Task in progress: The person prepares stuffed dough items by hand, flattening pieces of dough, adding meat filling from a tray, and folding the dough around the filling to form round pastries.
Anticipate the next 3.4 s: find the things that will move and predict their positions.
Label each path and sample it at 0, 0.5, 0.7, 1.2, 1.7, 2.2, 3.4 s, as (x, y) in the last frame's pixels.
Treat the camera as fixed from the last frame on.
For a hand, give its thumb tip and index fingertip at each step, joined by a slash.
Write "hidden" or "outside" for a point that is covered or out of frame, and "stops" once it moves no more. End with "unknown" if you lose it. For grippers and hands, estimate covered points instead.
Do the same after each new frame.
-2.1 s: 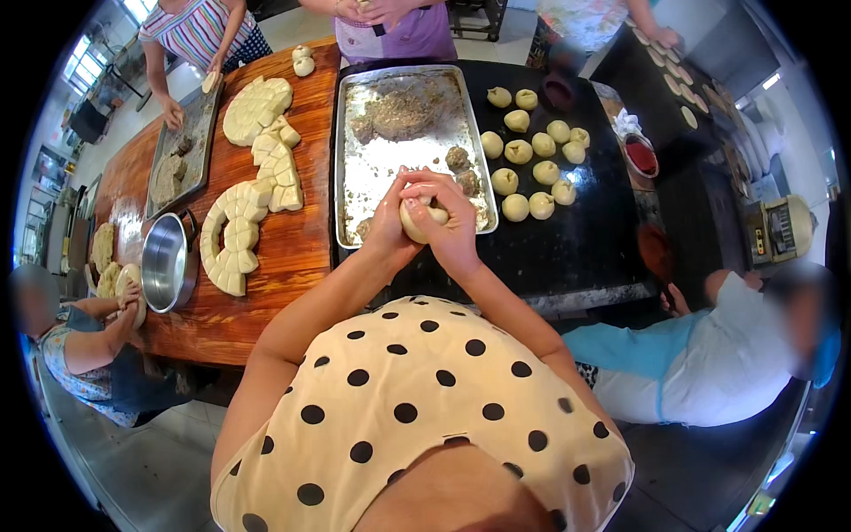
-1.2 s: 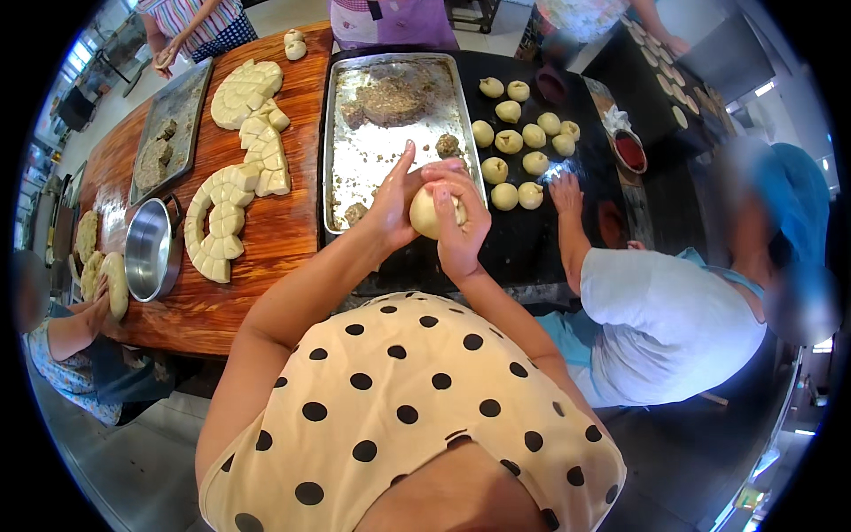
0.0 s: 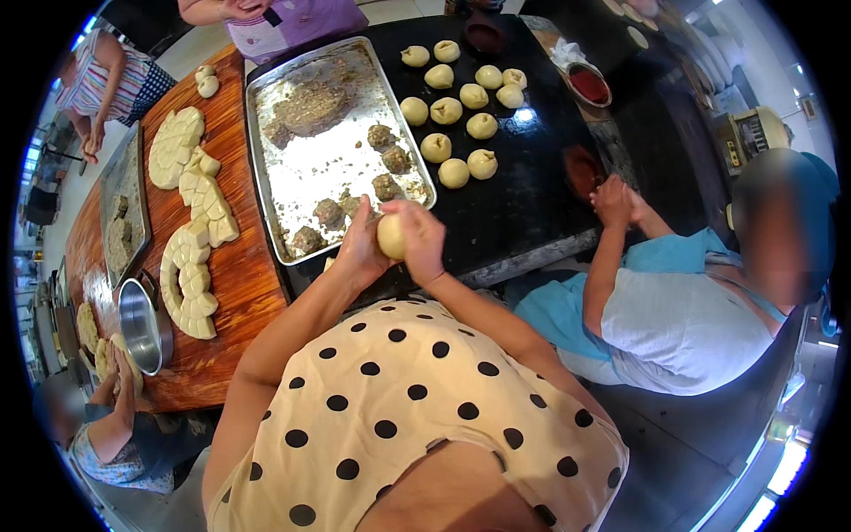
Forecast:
round stuffed dough ball: (394, 235) (520, 132) stops
pale dough piece: (328, 263) (328, 263) (332, 273) (389, 277) (348, 267) (436, 269) (430, 266)
left hand: (369, 197)/(406, 210) (320, 276)/(313, 270) (353, 294)/(325, 277) (402, 295)/(393, 276) (354, 273)/(352, 268) (434, 274)/(432, 268) (384, 291)/(392, 291)
right hand: (403, 211)/(389, 212) (539, 129)/(547, 125) (480, 173)/(479, 163) (458, 260)/(453, 250) (436, 266)/(430, 259) (459, 240)/(468, 234) (434, 220)/(459, 200)

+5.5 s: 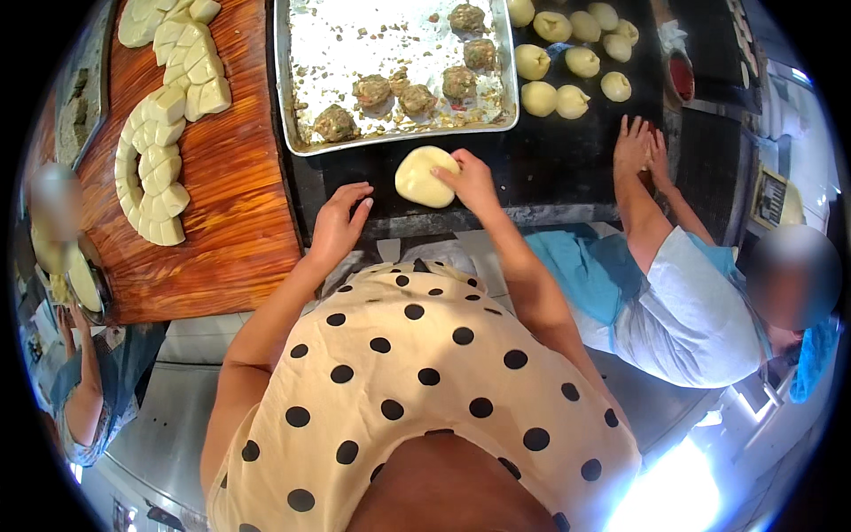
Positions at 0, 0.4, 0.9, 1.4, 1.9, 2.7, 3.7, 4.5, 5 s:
pale dough piece: (427, 177) (389, 199) (346, 179) (336, 140) (399, 113) (407, 109) (419, 120) (411, 130) (429, 107)
ball of meat filling: (372, 92) (372, 92) (370, 101) (335, 136) (395, 108) (408, 112) (423, 109) (413, 116) hidden
left hand: (369, 202)/(370, 191) (368, 167)/(396, 174) (327, 158)/(348, 155) (300, 115)/(339, 99) (379, 88)/(392, 74) (408, 94)/(410, 61) (393, 42)/(459, 68) (413, 67)/(428, 83) (404, 64)/(434, 69)
right hand: (435, 174)/(450, 169) (395, 227)/(401, 213) (379, 107)/(359, 82) (336, 163)/(325, 114) (468, 84)/(433, 63) (458, 58)/(422, 34) (449, 61)/(424, 52) (432, 78)/(415, 61) (431, 74)/(424, 67)

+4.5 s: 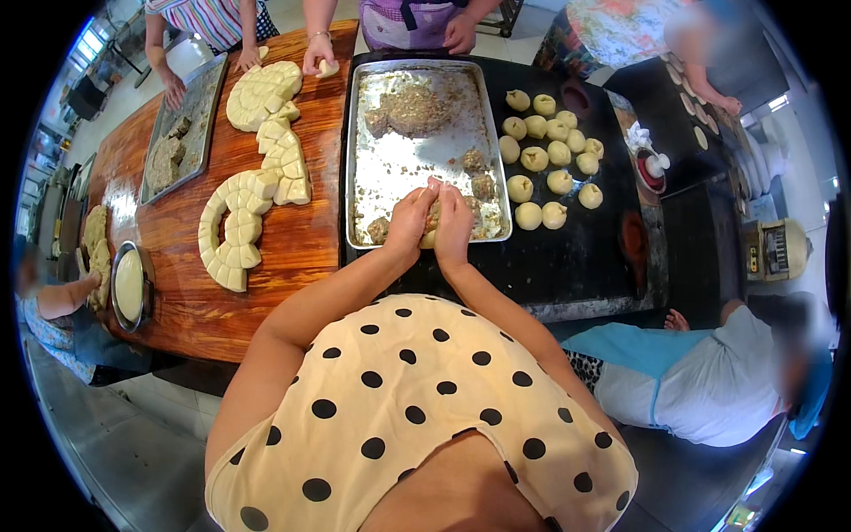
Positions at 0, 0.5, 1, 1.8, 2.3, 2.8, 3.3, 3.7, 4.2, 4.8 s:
pale dough piece: (431, 223) (440, 209) (434, 216) (425, 226) (446, 213) (455, 210) (459, 224) (463, 234) (463, 232) (454, 231)
ball of meat filling: (432, 214) hidden hidden (426, 222) (449, 211) (459, 205) (462, 228) (470, 239) (468, 236) (466, 232)
left hand: (432, 182)/(441, 194) (427, 182)/(446, 188) (435, 176)/(437, 212) (414, 178)/(438, 204) (437, 185)/(454, 194) (439, 155)/(471, 182) (464, 200)/(478, 206) (474, 214)/(481, 200) (471, 196)/(485, 196) (442, 175)/(492, 187)
right hand: (443, 189)/(434, 181) (442, 186)/(439, 184) (442, 190)/(431, 191) (448, 188)/(432, 179) (463, 193)/(456, 181) (432, 224)/(472, 171) (434, 248)/(476, 185) (447, 248)/(473, 196) (469, 221)/(501, 174) (440, 230)/(449, 216)

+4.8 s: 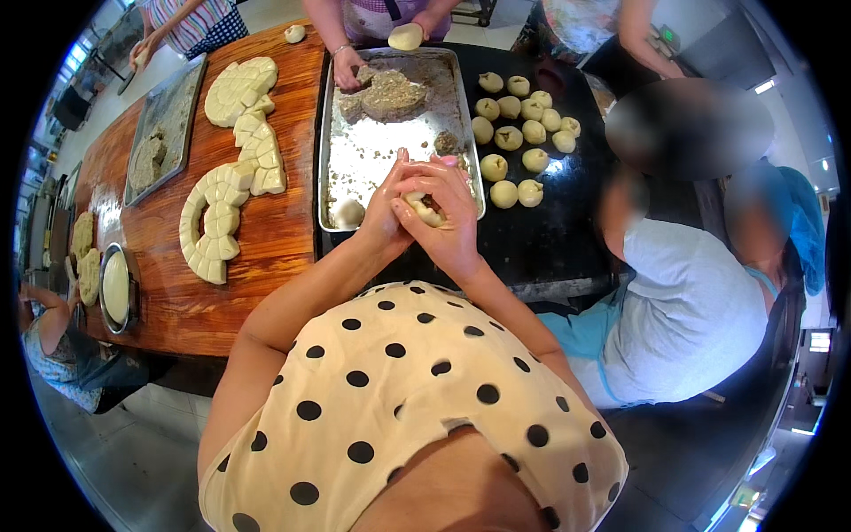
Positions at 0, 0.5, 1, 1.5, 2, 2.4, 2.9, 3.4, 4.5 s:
pale dough piece: (423, 209) (413, 213) (425, 212) (427, 214) (435, 216) (428, 222) (448, 244) (561, 169) (561, 169)
cluster of cut dough pieces: (203, 261) (203, 261) (203, 261) (203, 261) (203, 261) (203, 261) (203, 261) (203, 261) (227, 264)
left hand: (402, 149)/(454, 159) (392, 160)/(439, 170) (401, 173)/(429, 179) (412, 160)/(438, 171) (425, 167)/(444, 173) (431, 171)/(449, 193) (439, 196)/(458, 207) (363, 215)/(371, 219) (197, 231)/(204, 242)
right hand: (401, 201)/(408, 186) (403, 198)/(401, 185) (429, 189)/(419, 176) (410, 201)/(419, 170) (434, 188)/(435, 165) (424, 197)/(439, 164) (456, 208)/(455, 203) (576, 163)/(579, 160) (237, 243)/(247, 244)

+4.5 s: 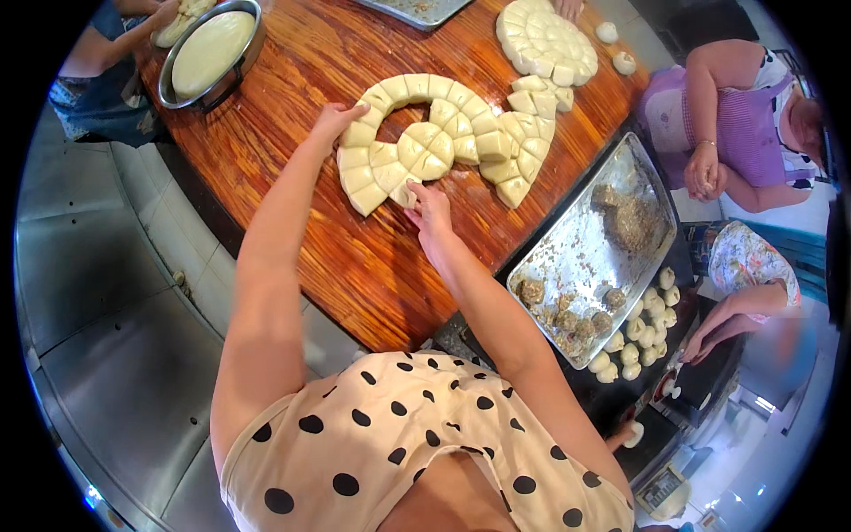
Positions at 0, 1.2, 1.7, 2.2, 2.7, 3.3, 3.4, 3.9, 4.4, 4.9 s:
cluster of cut dough pieces: (364, 170) (493, 332) (514, 340) stops
pale dough piece: (406, 193) (527, 350) (542, 381) (540, 375) (538, 369) (540, 370) (543, 367) (536, 367) (540, 375) (538, 366)
left hand: (371, 108)/(359, 118) (477, 294)/(495, 301) (514, 352)/(520, 339) (530, 376)/(536, 369) (535, 370)/(532, 366) (537, 373)/(533, 372) (535, 372)/(531, 372) (529, 377)/(524, 375) (512, 383)/(510, 380) (511, 371)/(505, 371)
right hand: (408, 180)/(410, 184) (524, 348)/(523, 343) (533, 390)/(550, 382) (556, 360)/(570, 362) (556, 352)/(580, 357) (555, 360)/(574, 364) (555, 360)/(574, 364) (568, 350)/(583, 362) (560, 351)/(583, 364) (546, 373)/(554, 378)

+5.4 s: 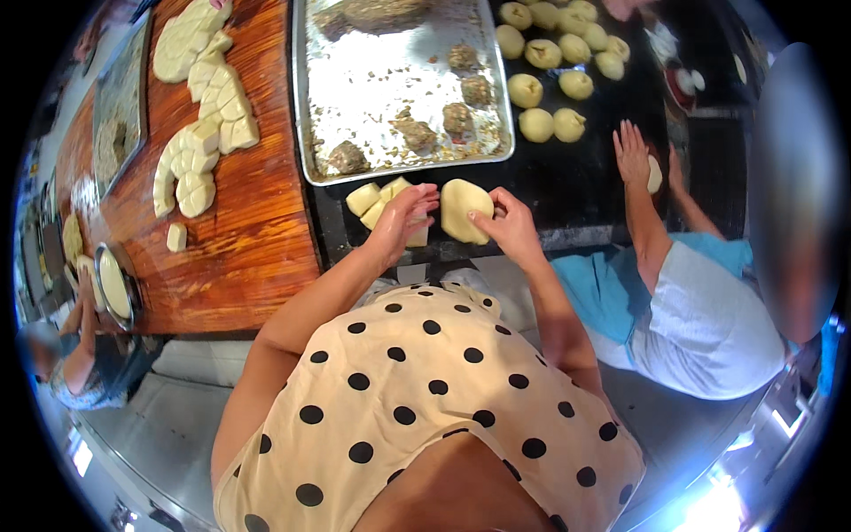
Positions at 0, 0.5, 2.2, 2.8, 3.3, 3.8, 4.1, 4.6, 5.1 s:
ball of meat filling: (347, 157) (346, 155) (439, 160) (422, 159) (420, 146) (411, 144) (405, 143) hidden hidden
pale dough piece: (467, 210) (317, 215) (441, 165) (421, 166) (420, 153) (411, 141) (405, 133) (404, 135) (419, 158)
left hand: (422, 185)/(438, 191) (302, 199)/(317, 197) (433, 123)/(443, 120) (414, 98)/(431, 134) (395, 98)/(433, 116) (417, 107)/(437, 114) (362, 80)/(410, 87) (371, 118)/(403, 118) (390, 132)/(405, 149)
right hand: (470, 214)/(481, 212) (340, 161)/(361, 139) (465, 114)/(439, 116) (433, 118)/(421, 112) (454, 118)/(428, 108) (421, 137)/(425, 106) (410, 111)/(427, 84) (397, 130)/(402, 111) (413, 152)/(407, 141)

